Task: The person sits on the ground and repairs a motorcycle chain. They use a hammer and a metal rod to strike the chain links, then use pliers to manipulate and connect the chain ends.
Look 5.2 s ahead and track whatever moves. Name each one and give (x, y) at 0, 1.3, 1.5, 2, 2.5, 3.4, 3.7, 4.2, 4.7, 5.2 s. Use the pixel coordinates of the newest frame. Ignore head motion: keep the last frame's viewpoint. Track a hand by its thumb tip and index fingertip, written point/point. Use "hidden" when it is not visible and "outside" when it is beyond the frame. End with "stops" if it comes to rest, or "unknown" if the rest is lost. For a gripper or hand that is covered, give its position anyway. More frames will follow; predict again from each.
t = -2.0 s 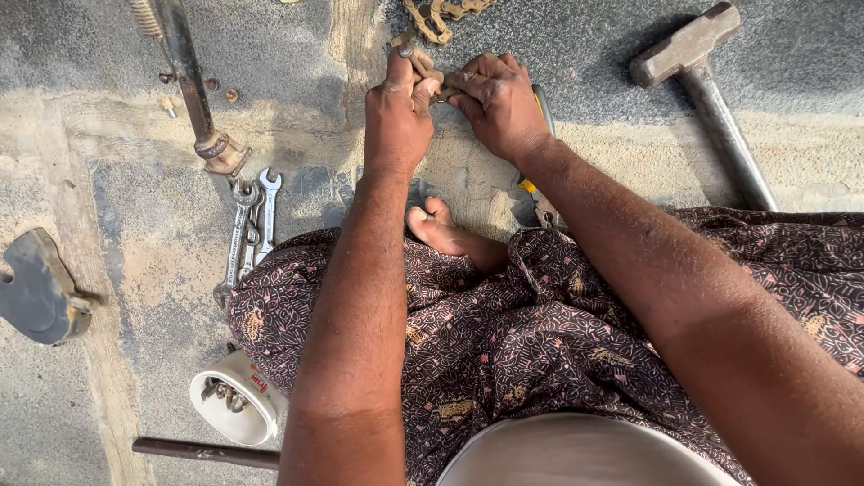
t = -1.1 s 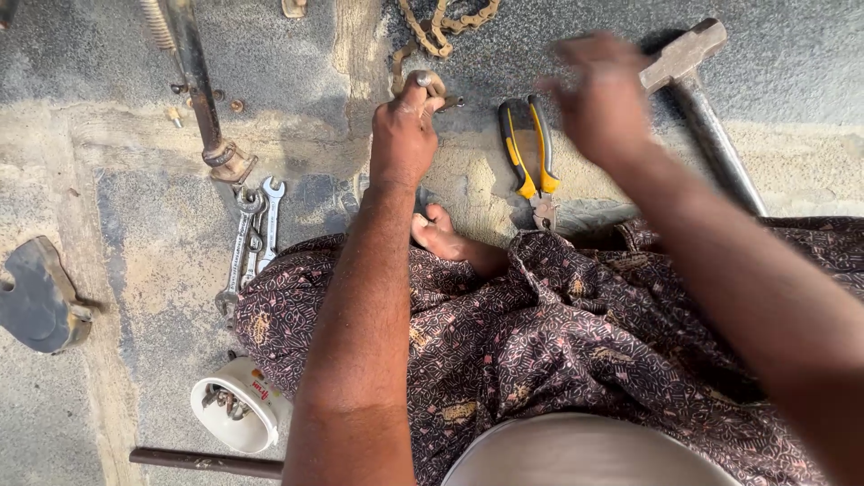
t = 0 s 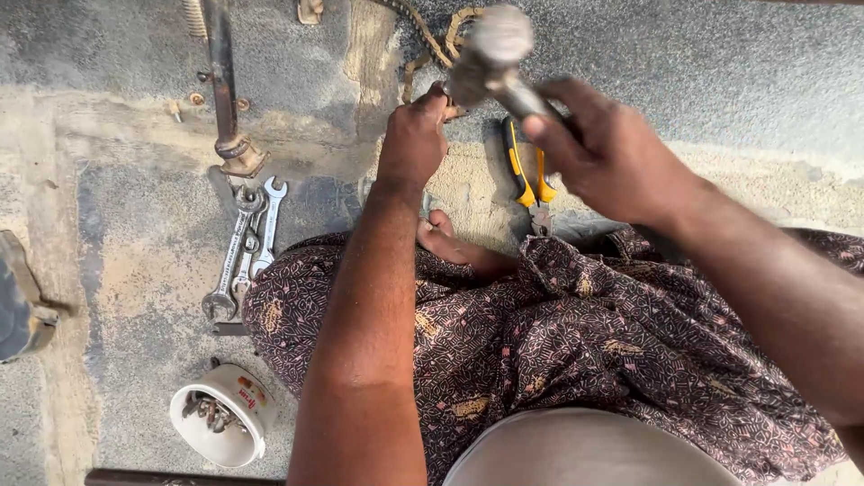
small sledgehammer: (529, 105) (487, 64) (482, 97) (486, 71) (493, 62) (599, 188) stops
rusty motorcycle chain: (435, 49) (410, 70) (425, 46) (418, 34) (415, 29) (453, 61) stops
right hand: (532, 124)/(541, 123) (498, 96)/(501, 32) (491, 114)/(495, 60) (491, 98)/(496, 47) (497, 87)/(504, 23) (605, 194)/(593, 182) (605, 190)/(593, 183) (608, 188)/(596, 180) (608, 185)/(593, 186) (607, 183)/(590, 193)

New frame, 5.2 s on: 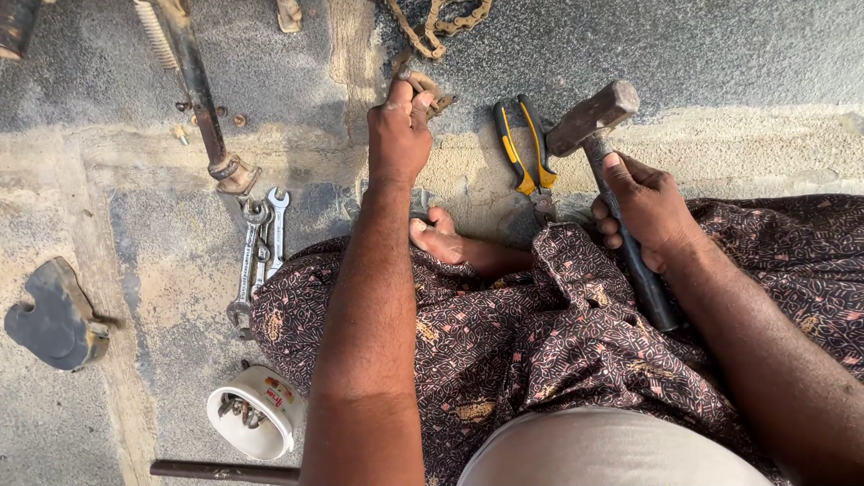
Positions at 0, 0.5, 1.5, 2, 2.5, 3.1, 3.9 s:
small sledgehammer: (602, 162) (603, 161) (429, 70) (438, 61) (466, 65) (481, 79) (634, 94)
rusty motorcycle chain: (427, 46) (427, 46) (388, 65) (422, 48) (417, 42) (417, 34) (432, 41)
long rusty nail: (416, 86) (425, 86) (427, 89) (434, 92) (437, 88) (426, 82) (406, 75)
left hand: (428, 92)/(429, 88) (427, 102)/(431, 88) (425, 117)/(429, 84) (429, 119)/(436, 97) (427, 116)/(432, 85) (423, 110)/(430, 78) (418, 82)/(423, 70)
right hand: (606, 159)/(592, 169) (607, 157)/(593, 169) (456, 116)/(442, 48) (468, 115)/(456, 41) (468, 124)/(457, 74) (495, 121)/(493, 58) (632, 114)/(642, 79)

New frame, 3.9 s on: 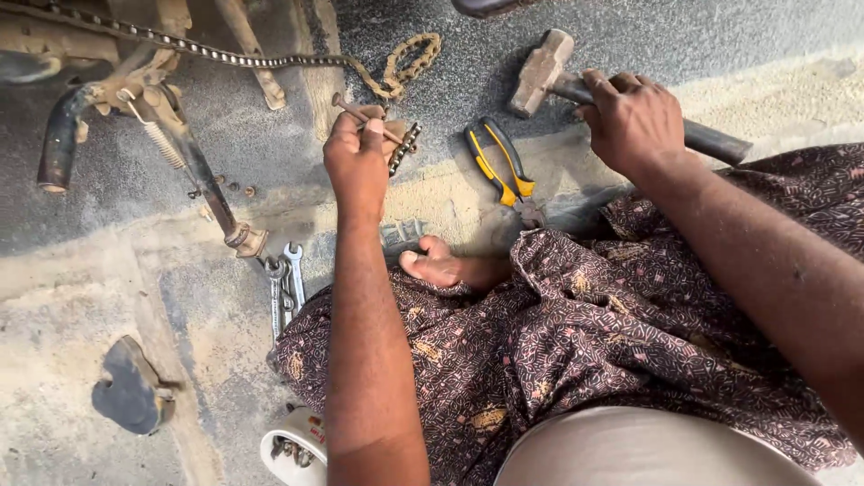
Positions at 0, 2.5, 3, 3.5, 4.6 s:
rusty motorcycle chain: (383, 86) hidden hidden hidden (367, 74)
long rusty nail: (367, 119) hidden hidden hidden (236, 437)

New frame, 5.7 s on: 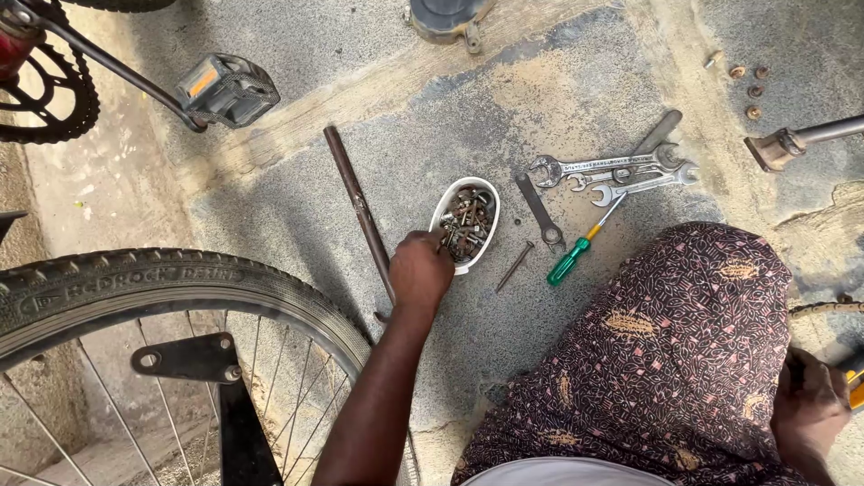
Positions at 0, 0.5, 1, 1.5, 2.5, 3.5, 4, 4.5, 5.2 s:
rusty motorcycle chain: (826, 309) (839, 305) (828, 307) (830, 315) (843, 312) (852, 308) outside outside outside
left hand: (434, 251)/(442, 231) (447, 259)/(445, 249) (452, 261)/(446, 246) (459, 229)/(463, 225) (480, 266)/(481, 235) (454, 234)/(450, 243) (452, 232)/(426, 247) (569, 210)/(551, 182) (779, 282)/(782, 280)
right hand: (788, 374)/(792, 368) (796, 368)/(803, 362) (792, 375)/(795, 367) (802, 380)/(806, 373) (817, 376)/(817, 372) (821, 371)/(821, 365) (780, 374)/(794, 361) outside (851, 338)/(858, 311)

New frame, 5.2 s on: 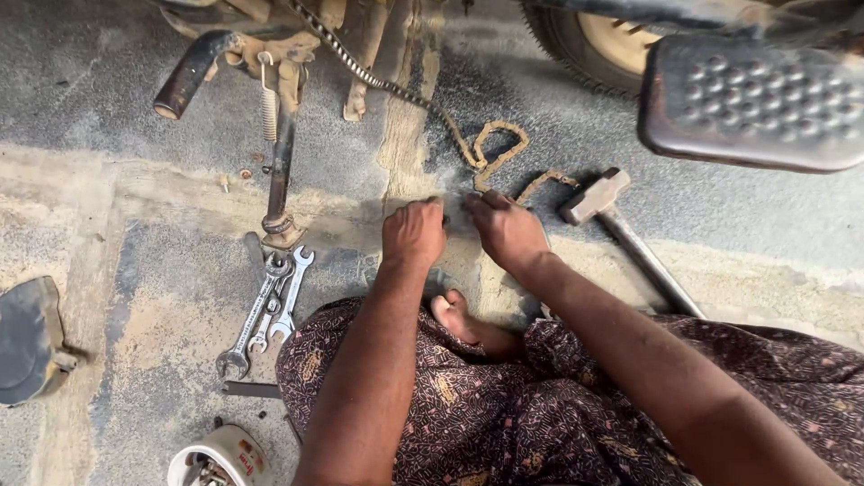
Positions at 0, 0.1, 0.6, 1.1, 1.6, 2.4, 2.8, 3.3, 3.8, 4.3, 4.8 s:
small dark nut: hidden (447, 214) (465, 209) (473, 209) (477, 212) (478, 210) (477, 212) stops
left hand: (428, 223)/(430, 215) (432, 220)/(433, 209) (448, 218)/(452, 212) (462, 217)/(466, 207) (464, 219)/(466, 214) (470, 217)/(469, 213) (461, 217)/(469, 210) (460, 207)/(461, 201) (489, 201)/(477, 174) (469, 213)/(460, 196) (469, 220)/(463, 201)
right hand: (483, 216)/(468, 194) (483, 214)/(462, 199) (486, 219)/(474, 206) (476, 218)/(475, 199) (481, 221)/(478, 202) (544, 188)/(536, 170) (556, 172)/(571, 157) (552, 189)/(568, 178) (486, 196)/(483, 184) (501, 210)/(500, 184) (494, 208)/(492, 192)

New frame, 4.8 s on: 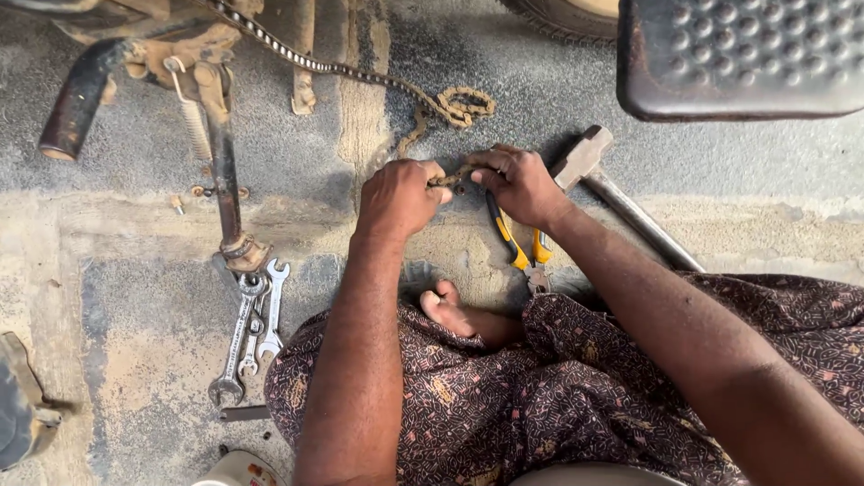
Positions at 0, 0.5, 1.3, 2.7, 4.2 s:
short metal pin punch: hidden hidden hidden (440, 169) (460, 179)
left hand: (449, 196)/(439, 175) (447, 200)/(438, 188) (446, 199)/(435, 184) (451, 174)/(449, 159) (465, 188)/(462, 179)
right hand: (474, 177)/(469, 160) (477, 184)/(470, 167) (485, 185)/(468, 172) (483, 189)/(469, 176) (545, 185)/(562, 151)

